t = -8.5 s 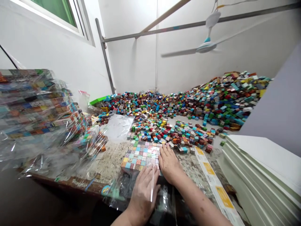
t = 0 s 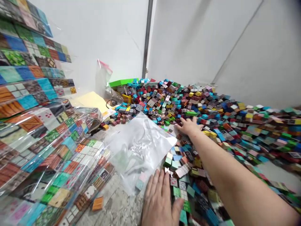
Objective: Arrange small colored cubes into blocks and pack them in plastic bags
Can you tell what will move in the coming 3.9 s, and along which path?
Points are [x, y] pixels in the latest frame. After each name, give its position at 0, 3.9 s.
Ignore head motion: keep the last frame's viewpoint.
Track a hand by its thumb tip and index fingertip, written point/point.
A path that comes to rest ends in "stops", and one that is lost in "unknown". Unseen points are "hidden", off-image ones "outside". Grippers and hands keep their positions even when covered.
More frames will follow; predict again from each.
bunch of loose colored cubes: [188, 163] [210, 195]
right hand: [174, 123]/[179, 120] [176, 156]/[176, 157]

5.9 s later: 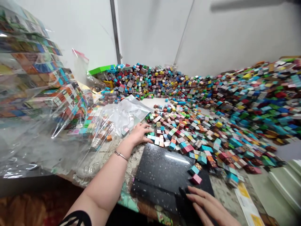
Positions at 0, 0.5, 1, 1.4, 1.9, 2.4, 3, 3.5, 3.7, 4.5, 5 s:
row of green, white and pastel cubes: [150, 136] [150, 135] [162, 159] [171, 173] [168, 173] [167, 176] [169, 176] [167, 175] [167, 175] [167, 176] [169, 176]
left hand: [153, 144]/[153, 133] [153, 143]/[153, 134] [172, 168]/[164, 157] [179, 207]/[172, 163] [171, 195]/[172, 173] [174, 195]/[170, 173] [174, 193]/[170, 173] [173, 193]/[171, 172] [173, 193]/[171, 172] [166, 194]/[162, 168] [166, 189]/[162, 172]

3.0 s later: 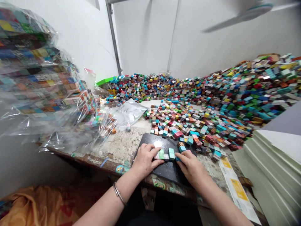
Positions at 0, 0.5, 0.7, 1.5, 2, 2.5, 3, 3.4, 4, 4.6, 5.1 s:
light blue and brown cube pair: [183, 147] [183, 147] [183, 147] [183, 147] [183, 147] [181, 147] [181, 153] [157, 158] [154, 169] [146, 171] [142, 175]
pink and dark red cube: [185, 153] [185, 153] [185, 153] [185, 153] [185, 153] [188, 155] [190, 156] [166, 156] [170, 155] [169, 158] [151, 156]
left hand: [164, 162]/[162, 148] [164, 161]/[162, 148] [164, 161]/[162, 148] [159, 164]/[155, 145] [159, 161]/[156, 148] [174, 170]/[174, 151] [175, 170]/[175, 153] [146, 156]/[145, 144] [158, 178]/[154, 164] [145, 175]/[146, 167] [142, 178]/[144, 170]
right hand: [180, 159]/[174, 157] [169, 150]/[164, 147] [170, 150]/[165, 148] [171, 162]/[171, 151] [174, 162]/[170, 153] [181, 149]/[184, 144] [190, 157]/[187, 151] [168, 159]/[166, 152] [170, 158]/[169, 152] [170, 161]/[168, 155] [154, 158]/[153, 152]

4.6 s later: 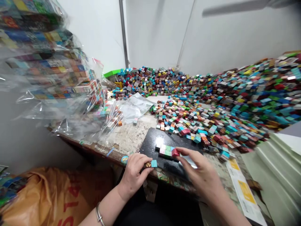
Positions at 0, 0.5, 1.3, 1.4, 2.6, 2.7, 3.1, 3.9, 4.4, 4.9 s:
row of green, white and pastel cubes: [166, 151] [162, 150] [173, 154] [173, 155] [166, 151] [166, 151] [167, 152] [170, 152] stops
light blue and brown cube pair: [151, 164] [148, 168] [192, 157] [191, 157] [174, 153] [175, 152] [174, 153] hidden hidden hidden
pink and dark red cube: [175, 153] [156, 150] hidden hidden hidden hidden hidden hidden hidden hidden
pink and blue cube pair: hidden hidden hidden hidden hidden [186, 131] [185, 130] [181, 154] [186, 156] [186, 156]
left hand: [150, 168]/[152, 161] [147, 171]/[149, 163] [175, 163]/[179, 146] [175, 162]/[178, 147] [166, 155]/[174, 148] [166, 155]/[174, 148] [167, 156]/[173, 147] [174, 161]/[177, 149] [174, 162]/[181, 152] [173, 160]/[181, 152]
right hand: [176, 157]/[174, 151] [160, 152]/[159, 146] [191, 159]/[191, 149] [190, 160]/[189, 149] [181, 148]/[179, 141] [184, 139]/[186, 134] [184, 131]/[187, 133] [183, 159]/[180, 150] [203, 140]/[205, 135] [218, 137]/[217, 138]

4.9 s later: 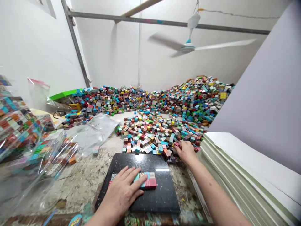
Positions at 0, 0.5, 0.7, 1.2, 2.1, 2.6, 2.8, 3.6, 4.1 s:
pink and blue cube pair: [152, 180] [152, 181] [152, 180] [152, 182] [148, 182] [148, 184] [146, 184] hidden hidden
dark red cube pair: [178, 146] [162, 175] [159, 180] [159, 182] [155, 183] [155, 182] [155, 181] hidden hidden
left hand: [141, 190]/[148, 176] [142, 191]/[148, 176] [142, 192]/[147, 176] [142, 191]/[147, 178] [132, 197]/[131, 171] [141, 204]/[141, 178] [133, 200]/[132, 178] [101, 209]/[103, 192] [99, 212]/[101, 195]
right hand: [176, 145]/[176, 146] [163, 175]/[159, 166] [161, 187]/[155, 172] [159, 188]/[154, 175] [153, 187]/[151, 172] [158, 203]/[151, 185] [162, 200]/[151, 186] [153, 198]/[141, 184] [146, 194]/[133, 182]

